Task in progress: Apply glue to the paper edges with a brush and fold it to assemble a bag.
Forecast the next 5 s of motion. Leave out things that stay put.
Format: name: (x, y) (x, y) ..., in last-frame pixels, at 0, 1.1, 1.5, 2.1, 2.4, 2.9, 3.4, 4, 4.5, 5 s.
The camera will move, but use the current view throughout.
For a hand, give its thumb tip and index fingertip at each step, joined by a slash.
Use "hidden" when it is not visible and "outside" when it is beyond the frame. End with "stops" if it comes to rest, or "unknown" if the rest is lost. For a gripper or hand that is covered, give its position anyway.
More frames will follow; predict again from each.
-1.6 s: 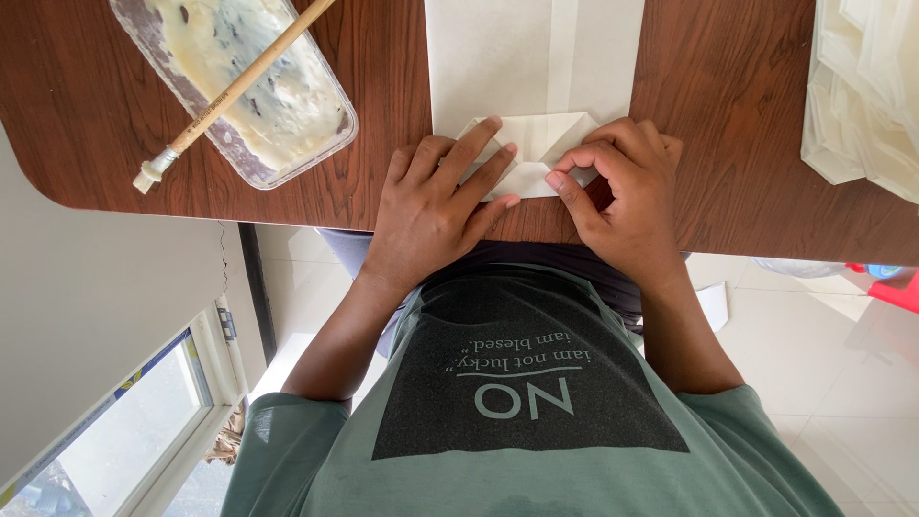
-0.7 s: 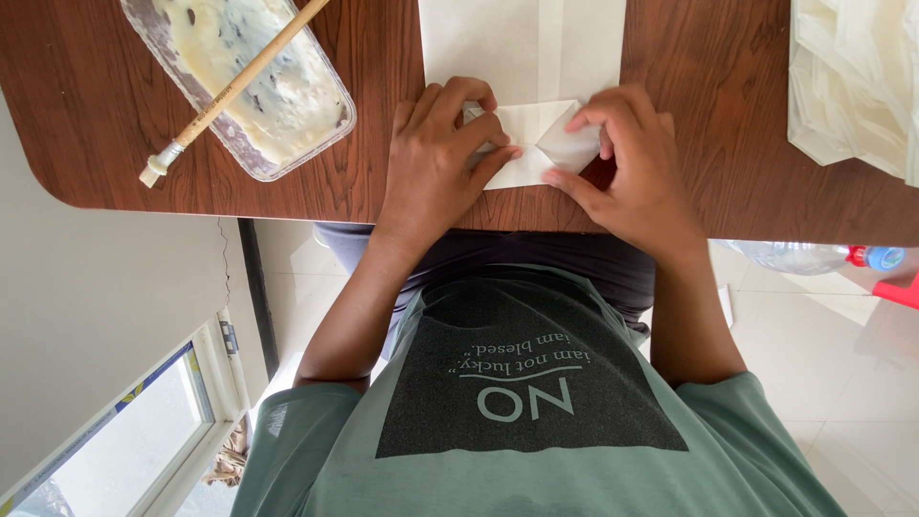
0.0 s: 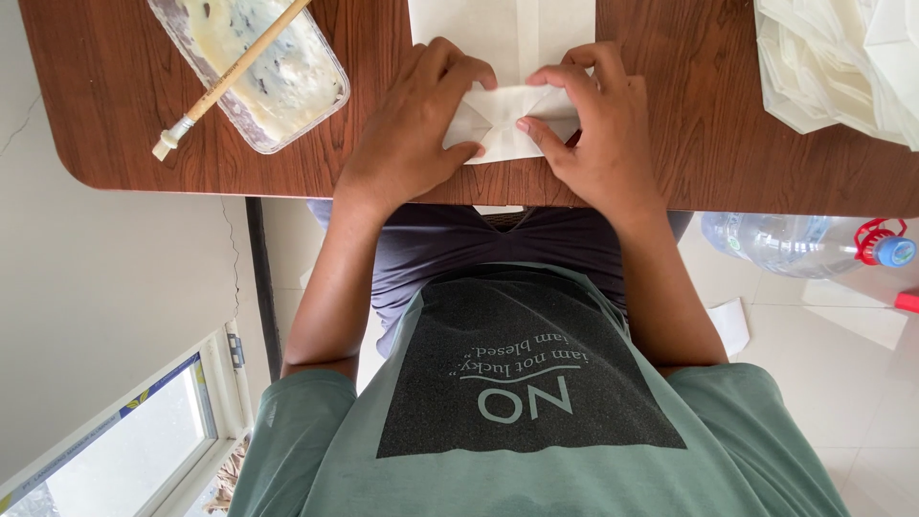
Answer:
white paper bag: (503, 50) (537, 143) (460, 223) (393, 294) (739, 132) (810, 92) (601, 31) (449, 26) (482, 72) (572, 132)
yellow cardboard template: hidden (528, 29) (203, 133) (81, 325) (67, 316) (474, 58) (524, 188) (547, 47) stops
left hand: (472, 146)/(488, 88) (501, 285)/(518, 290) (224, 382)/(222, 235) (97, 396)/(159, 413) outside (446, 22)/outside (559, 181)/(544, 120) (460, 164)/(461, 182) (480, 188)/(475, 209) (525, 246)/(508, 277)
right hand: (519, 121)/(533, 79) (544, 266)/(537, 275) (546, 339)/(547, 323) (502, 368)/(546, 363) (745, 273)/(737, 240) (735, 210)/(702, 191) (600, 146)/(570, 156) (602, 140)/(571, 154) (611, 162)/(605, 182) (652, 272)/(637, 262)

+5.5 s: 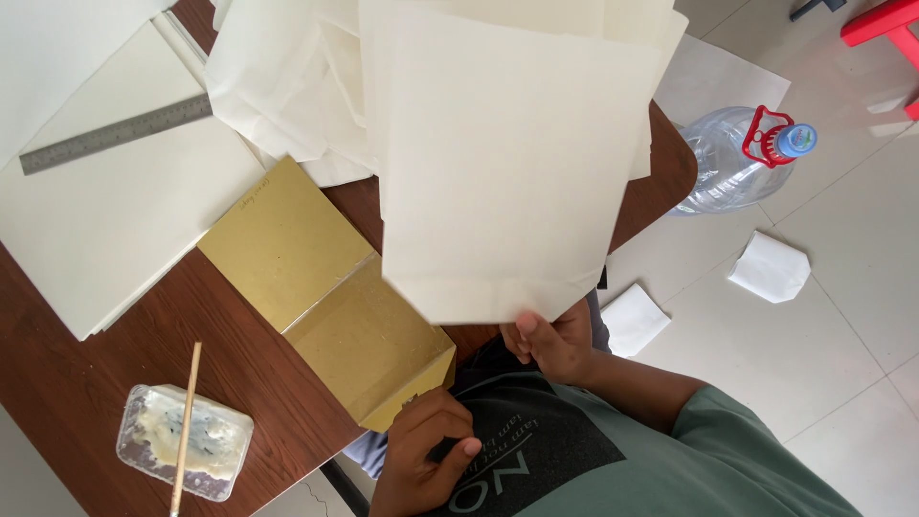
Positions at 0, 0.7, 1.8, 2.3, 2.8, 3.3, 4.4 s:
white paper bag: (505, 165) (553, 143) stops
white paper sheet: (122, 194) (122, 194) (122, 194) (122, 194) (105, 188) (92, 184) (57, 128)
left hand: (477, 435)/(472, 444) outside (270, 466)/(269, 471) (91, 375)/(89, 377) (107, 312)/(93, 295) (73, 301)/(75, 303) outside
right hand: (525, 320)/(507, 295) (442, 320)/(444, 321) (160, 373)/(167, 373) (182, 257)/(154, 217) (193, 230)/(167, 211) (152, 217)/(160, 210) outside

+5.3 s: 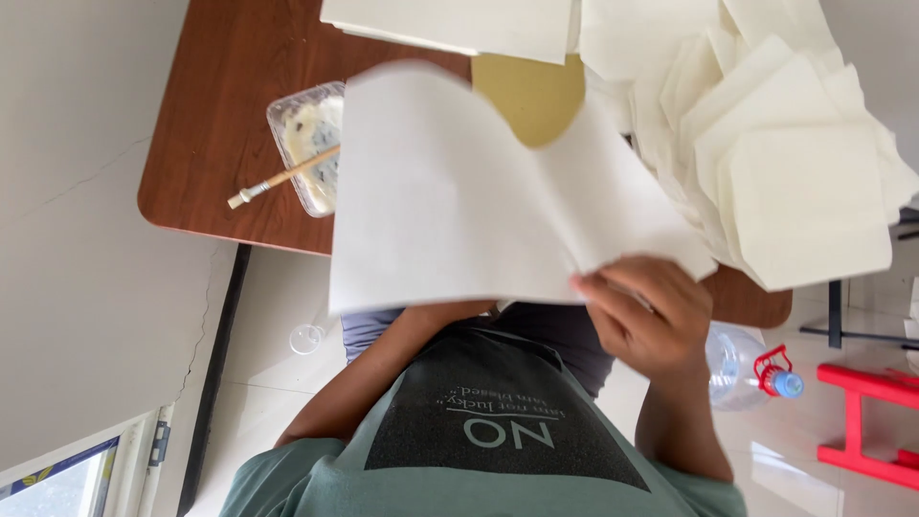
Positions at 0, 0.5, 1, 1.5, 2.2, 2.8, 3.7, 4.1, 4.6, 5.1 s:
yellow cardboard template: (528, 95) (513, 192) (453, 343) (315, 366) (219, 153) (281, 196) (351, 273) (594, 240) (554, 181) (543, 150)
white paper sheet: (488, 201) (534, 370) (634, 387) (582, 321) (520, 242) (486, 243) (520, 234) (437, 193) stops
clear plastic glue tub: (309, 146) (309, 146) (309, 146) (309, 146) (309, 146) (309, 146) (309, 146) (309, 146) (309, 146) (327, 157)
wooden glue brush: (304, 167) (304, 167) (304, 167) (304, 167) (304, 167) (304, 167) (304, 167) (304, 167) (304, 167) (333, 166)
left hand: (509, 275)/(525, 236) (458, 258)/(466, 247) (348, 362)/(362, 330) (114, 402)/(135, 397) (37, 360)/(38, 288) (63, 365)/(41, 286) (101, 396)/(125, 356) (419, 323)/(424, 315) (445, 248)/(451, 242) (339, 213)/(331, 211)
right hand: (593, 273)/(571, 281) (688, 437)/(683, 437) (701, 434)/(692, 423) unknown

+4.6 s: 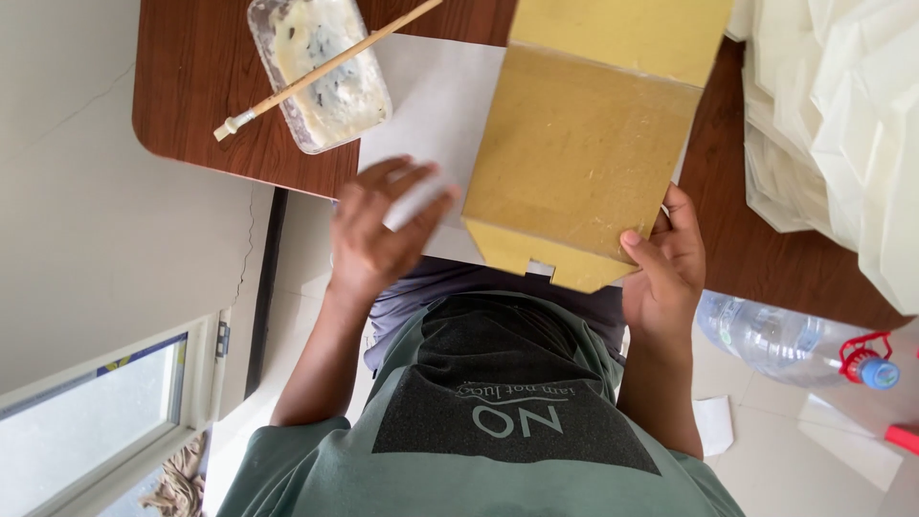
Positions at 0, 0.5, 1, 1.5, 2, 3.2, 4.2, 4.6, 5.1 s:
yellow cardboard template: (592, 115) (611, 73) (613, 76) (550, 66) (533, 80) (537, 77) stops
white paper sheet: (438, 129) (438, 129) (438, 129) (412, 135) (524, 214) (525, 211) (515, 211) stops
clear plastic glue tub: (319, 69) (308, 64) (277, 61) stops
wooden glue brush: (327, 68) (313, 71) (287, 69) stops
left hand: (441, 200)/(448, 193) (323, 143)/(311, 141) (328, 165)/(322, 161) (443, 180)/(423, 109) (429, 147)/(415, 108) stops
right hand: (633, 235)/(653, 180) (649, 183)/(668, 139) (662, 175)/(688, 133) (589, 151)/(637, 109) (543, 216)/(547, 181) (536, 216)/(550, 171) (540, 216)/(553, 175) stops

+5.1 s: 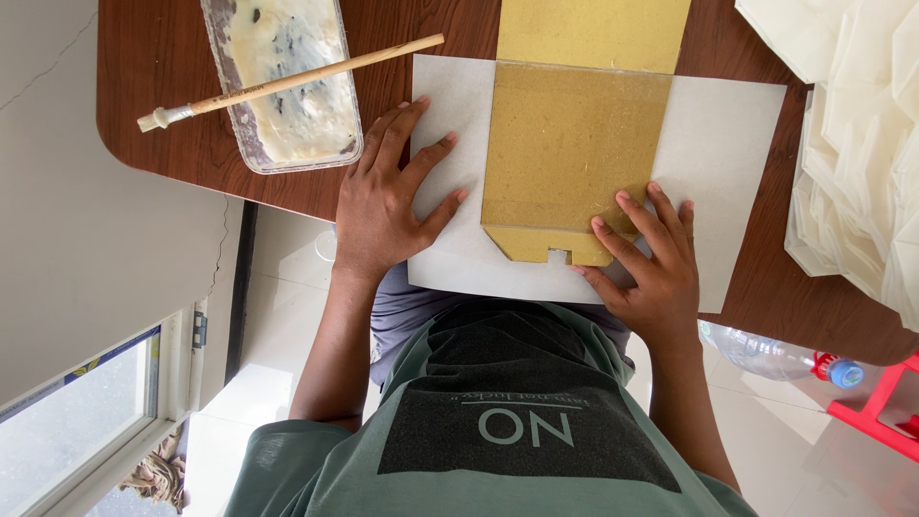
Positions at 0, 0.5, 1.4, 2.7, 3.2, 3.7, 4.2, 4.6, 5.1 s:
yellow cardboard template: (580, 103) (583, 102) (598, 117) stops
white paper sheet: (563, 283) (555, 285) (702, 169) (704, 173) (708, 176) (697, 194) (675, 218) (697, 205) (669, 189)
left hand: (464, 186)/(451, 141) (463, 193)/(450, 154) (517, 307)/(504, 311) (544, 272)/(554, 153) (545, 212)/(556, 139) (517, 155)/(537, 114) (527, 184)/(535, 112) (545, 216)/(539, 112) (533, 197)/(536, 111)
right hand: (574, 263)/(593, 226) (577, 267)/(593, 226) (589, 258)/(596, 229) (583, 269)/(597, 222) (579, 267)/(596, 235) (557, 261)/(556, 235) (480, 354)/(464, 290) (559, 254)/(562, 217) (533, 245)/(531, 198)

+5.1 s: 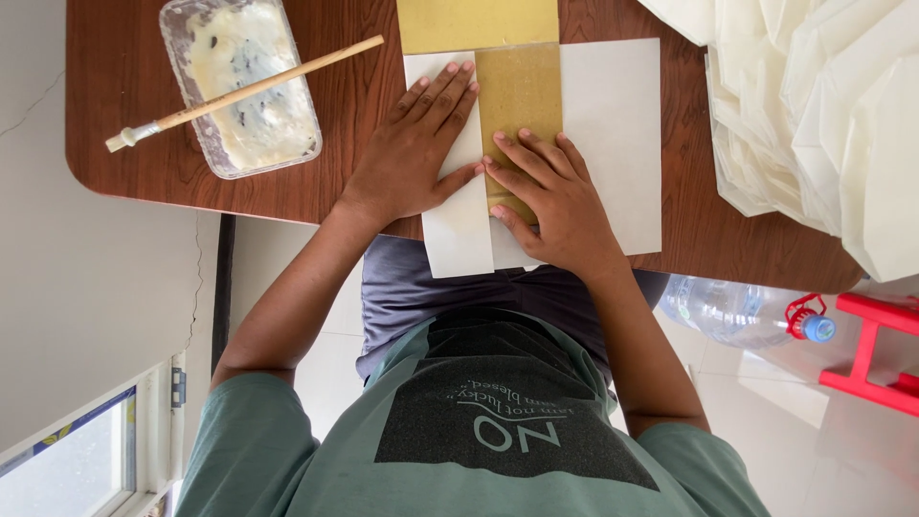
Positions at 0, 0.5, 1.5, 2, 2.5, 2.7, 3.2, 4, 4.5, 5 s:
white paper sheet: (603, 132) (601, 132) (603, 126) (600, 122) (606, 107) (600, 100) (594, 111) (487, 140) stops
left hand: (487, 162)/(477, 83) (464, 145)/(473, 82) (445, 148)/(438, 87) (473, 156)/(433, 83) (476, 148)/(463, 73) (476, 149)/(461, 72) (469, 155)/(455, 81) (464, 160)/(454, 84) (464, 162)/(453, 87) (465, 161)/(444, 76)
right hand: (494, 206)/(486, 162) (494, 210)/(479, 166) (495, 209)/(463, 174) (464, 297)/(434, 263) (606, 171)/(650, 139) (606, 164)/(638, 139) (636, 113)/(628, 117) (478, 180)/(510, 204) (476, 186)/(506, 206) (500, 146)/(499, 157)

